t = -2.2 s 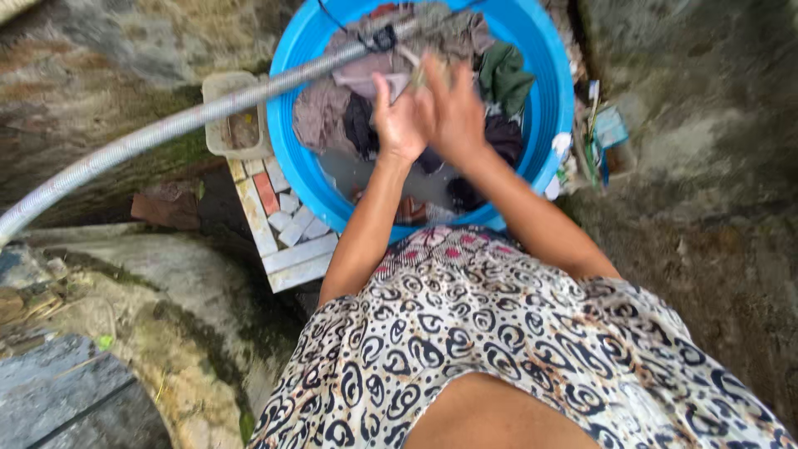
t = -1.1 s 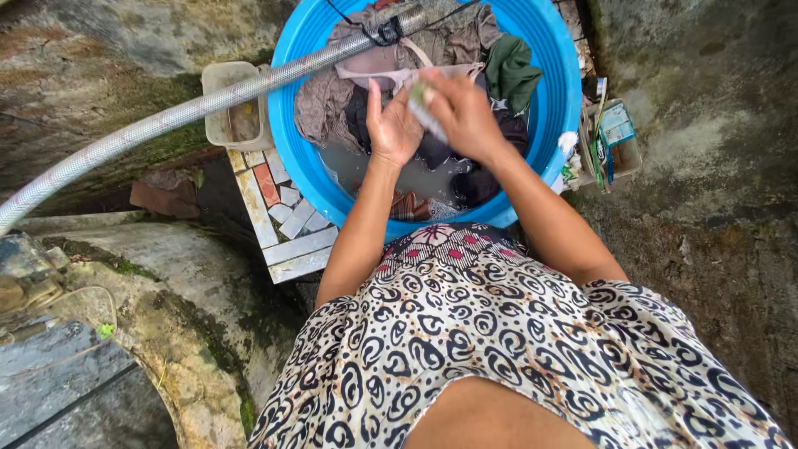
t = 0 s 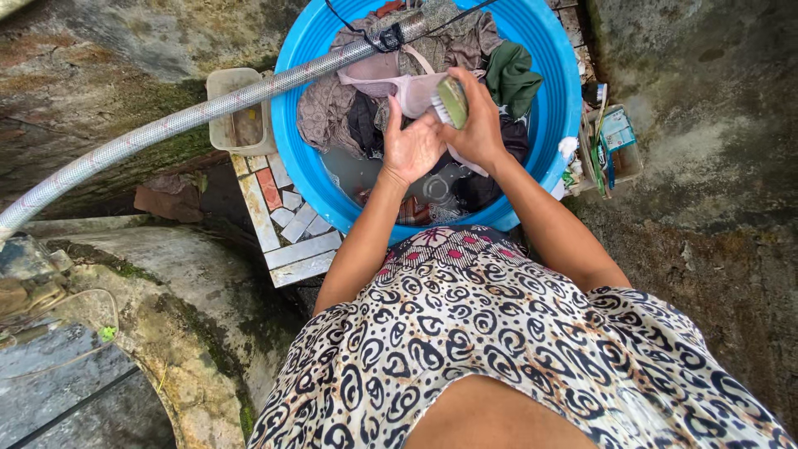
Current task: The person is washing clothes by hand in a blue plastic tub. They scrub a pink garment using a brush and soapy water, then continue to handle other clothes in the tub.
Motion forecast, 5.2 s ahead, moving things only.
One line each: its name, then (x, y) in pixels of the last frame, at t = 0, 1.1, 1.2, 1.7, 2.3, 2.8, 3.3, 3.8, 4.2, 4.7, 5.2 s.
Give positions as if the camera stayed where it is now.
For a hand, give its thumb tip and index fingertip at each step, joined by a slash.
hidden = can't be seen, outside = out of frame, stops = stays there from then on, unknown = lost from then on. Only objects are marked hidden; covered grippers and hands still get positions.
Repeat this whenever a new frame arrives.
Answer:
green scrub brush with white bristles: (450, 102) (462, 101) (459, 94) (427, 108) (427, 88) (422, 102) (422, 95) (425, 91) (436, 82) (440, 103) (413, 111)
left hand: (388, 100)/(452, 101) (429, 102)/(434, 96) (437, 112)/(441, 97) (439, 125)/(446, 111) (432, 134)/(436, 105) (429, 128)/(436, 95) (429, 147)/(434, 118) (428, 132)/(435, 108) (436, 145)/(444, 110) (395, 98)/(422, 95) (372, 91)/(425, 84)
right hand: (442, 124)/(453, 68) (464, 90)/(471, 66) (466, 87)/(471, 60) (433, 115)/(432, 84) (429, 91)/(432, 66) (427, 105)/(427, 80) (424, 105)/(424, 77) (428, 98)/(429, 69) (425, 100)/(442, 57) (434, 126)/(437, 83) (409, 119)/(416, 88)

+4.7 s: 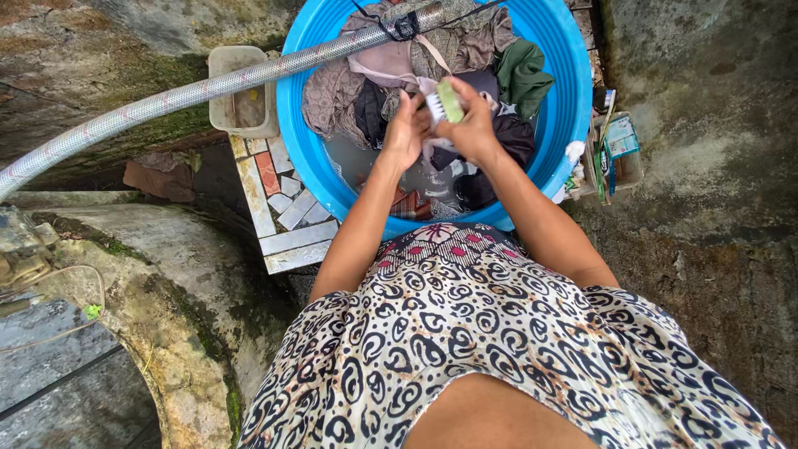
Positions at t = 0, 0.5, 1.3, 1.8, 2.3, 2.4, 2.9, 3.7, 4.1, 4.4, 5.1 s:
pink bra: (411, 80) (421, 79) (418, 86) (415, 97) (431, 102) (459, 131) (448, 121) (448, 119) (459, 104) (462, 100) (467, 108)
green scrub brush with white bristles: (445, 104) (419, 109) (407, 115) (432, 77) (467, 93) (479, 85) (482, 50) (443, 92) (421, 112) (425, 103) (422, 114)
left hand: (401, 95)/(427, 94) (379, 86)/(432, 83) (368, 94)/(421, 85) (377, 96)/(428, 90) (423, 124)/(395, 83) (438, 124)/(431, 85) (426, 122)/(434, 121) (402, 81)/(449, 96) (387, 73)/(443, 91) (387, 75)/(438, 84) (386, 80)/(432, 94)
right hand: (438, 126)/(444, 83) (415, 117)/(423, 86) (403, 122)/(408, 91) (425, 84)/(439, 53) (465, 119)/(457, 61) (486, 117)/(465, 52) (471, 76)/(486, 20) (443, 106)/(452, 76) (430, 116)/(438, 83) (434, 103)/(446, 69) (434, 114)/(445, 81)

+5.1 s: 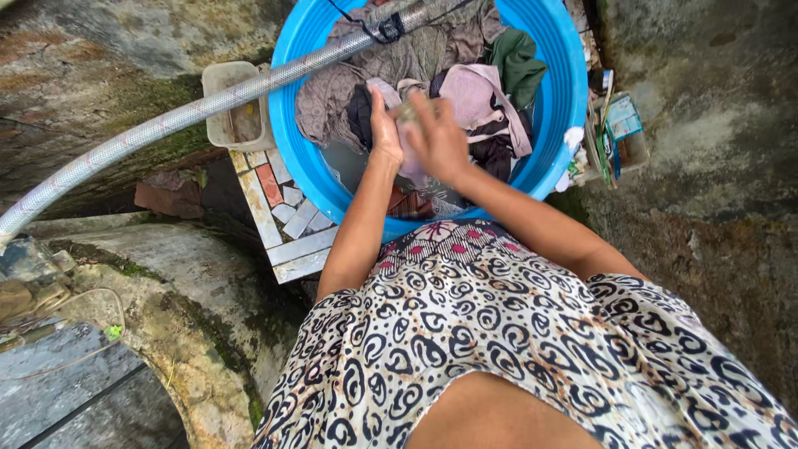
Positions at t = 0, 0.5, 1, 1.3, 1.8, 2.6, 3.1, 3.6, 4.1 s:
pink bra: (454, 102) (432, 133) (447, 117) (444, 114) (447, 120) (427, 118) (422, 130) (426, 138) (415, 133)
green scrub brush with white bristles: (408, 115) (444, 87) (479, 78) (482, 74) (455, 92) (500, 107) (462, 61) (427, 100) (448, 100)
left hand: (369, 84)/(418, 92) (382, 89)/(435, 107) (445, 133)/(432, 124) (438, 108)/(444, 108) (441, 112)/(445, 106) (400, 118)/(400, 117) (387, 136)/(406, 121) (405, 103)/(422, 103) (375, 84)/(416, 101)
right hand: (420, 113)/(426, 79) (437, 108)/(445, 75) (488, 57)/(477, 53) (491, 59)/(480, 51) (460, 89)/(469, 67) (511, 87)/(497, 92) (460, 43)/(457, 39) (419, 106)/(426, 77) (440, 112)/(450, 74)

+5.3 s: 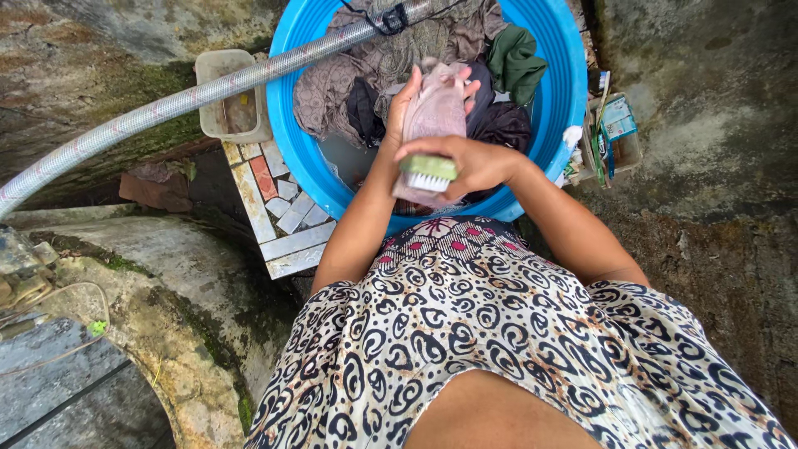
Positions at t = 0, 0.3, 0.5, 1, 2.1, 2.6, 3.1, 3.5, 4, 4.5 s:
pink bra: (434, 118) (435, 135) (430, 148) (437, 140) (442, 146) (432, 133) (428, 149) (422, 170) (428, 163) (427, 174)
green scrub brush with white bristles: (428, 173) (444, 90) (424, 99) (435, 65) (421, 66) (464, 46) (504, 80) stops
left hand: (413, 68)/(461, 71) (421, 84)/(442, 76) (404, 83)/(437, 77) (382, 73)/(448, 71) (389, 83)/(456, 90) (386, 76)/(449, 83) (400, 83)/(443, 105) (419, 188)/(423, 160) (411, 140)/(410, 144) (406, 95)/(418, 100)
right hand: (447, 205)/(397, 161) (436, 96)/(439, 54) (426, 113)/(430, 73) (430, 76)/(442, 39) (418, 87)/(426, 57) (455, 52)/(464, 24) (424, 103)/(415, 110) (434, 188)/(427, 169) (419, 136)/(420, 130) (384, 85)/(397, 106)

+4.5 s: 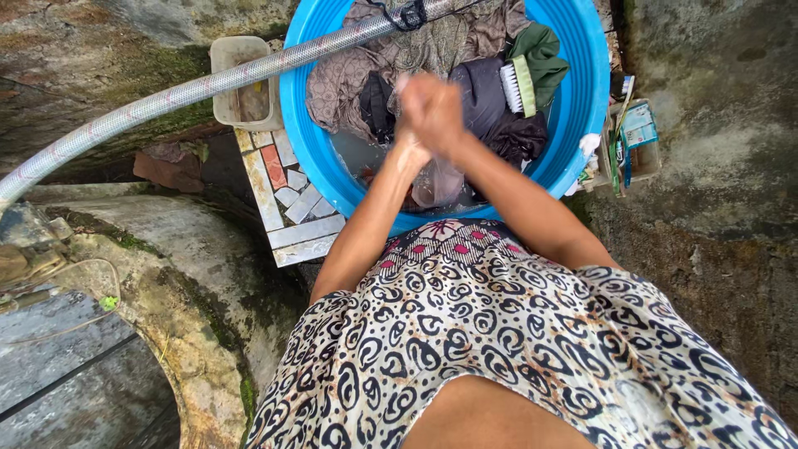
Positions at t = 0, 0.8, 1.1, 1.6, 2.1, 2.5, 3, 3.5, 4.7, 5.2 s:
pink bra: (436, 175) (431, 178) (445, 164) (412, 159) (435, 109) (415, 88) (405, 93) (413, 103) (393, 100) (426, 156)
left hand: (419, 93)/(430, 98) (405, 81)/(418, 83) (431, 99)/(440, 118) (436, 174)/(433, 153) (397, 92)/(423, 94) (392, 93)/(391, 101) (410, 102)/(416, 99) (415, 116)/(415, 112) (392, 101)/(402, 94) (408, 128)/(423, 131)
right hand: (397, 83)/(409, 104) (404, 109)/(410, 88) (444, 91)/(452, 91) (437, 177)/(432, 167) (436, 30)/(427, 23) (445, 43)/(435, 44) (408, 101)/(418, 110) (456, 87)/(461, 78) (388, 123)/(392, 120) (414, 101)/(426, 113)

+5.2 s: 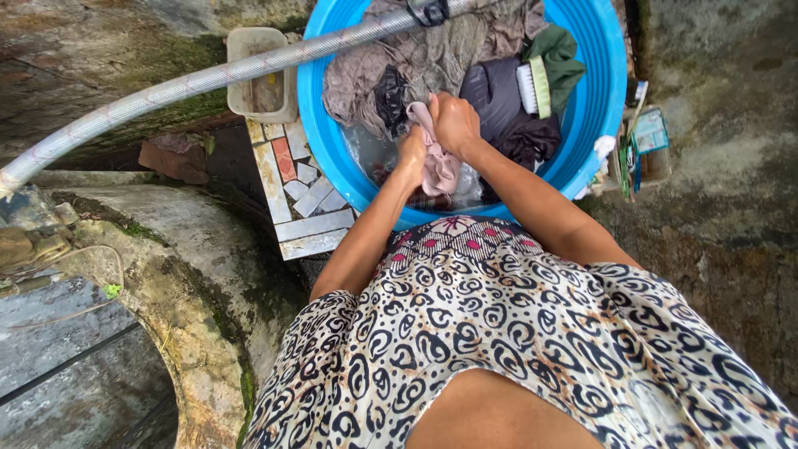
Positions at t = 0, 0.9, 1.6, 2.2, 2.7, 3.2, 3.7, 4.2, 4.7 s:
pink bra: (434, 152) (433, 151) (423, 95) (430, 116) (440, 109) (399, 101) (419, 134) (410, 113) (416, 104)
left hand: (416, 124)/(430, 127) (403, 107)/(426, 110) (416, 99)/(414, 95) (400, 66)/(410, 78) (411, 93)/(427, 104) (419, 102)/(432, 101) (401, 121)/(408, 129) (407, 113)/(428, 126) (411, 105)/(414, 111)
right hand: (426, 97)/(436, 109) (434, 124)/(420, 104) (412, 89)/(423, 109) (436, 84)/(433, 64) (384, 162)/(397, 144) (408, 88)/(417, 106) (430, 188)/(425, 164) (427, 139)/(415, 125) (406, 144)/(410, 140)

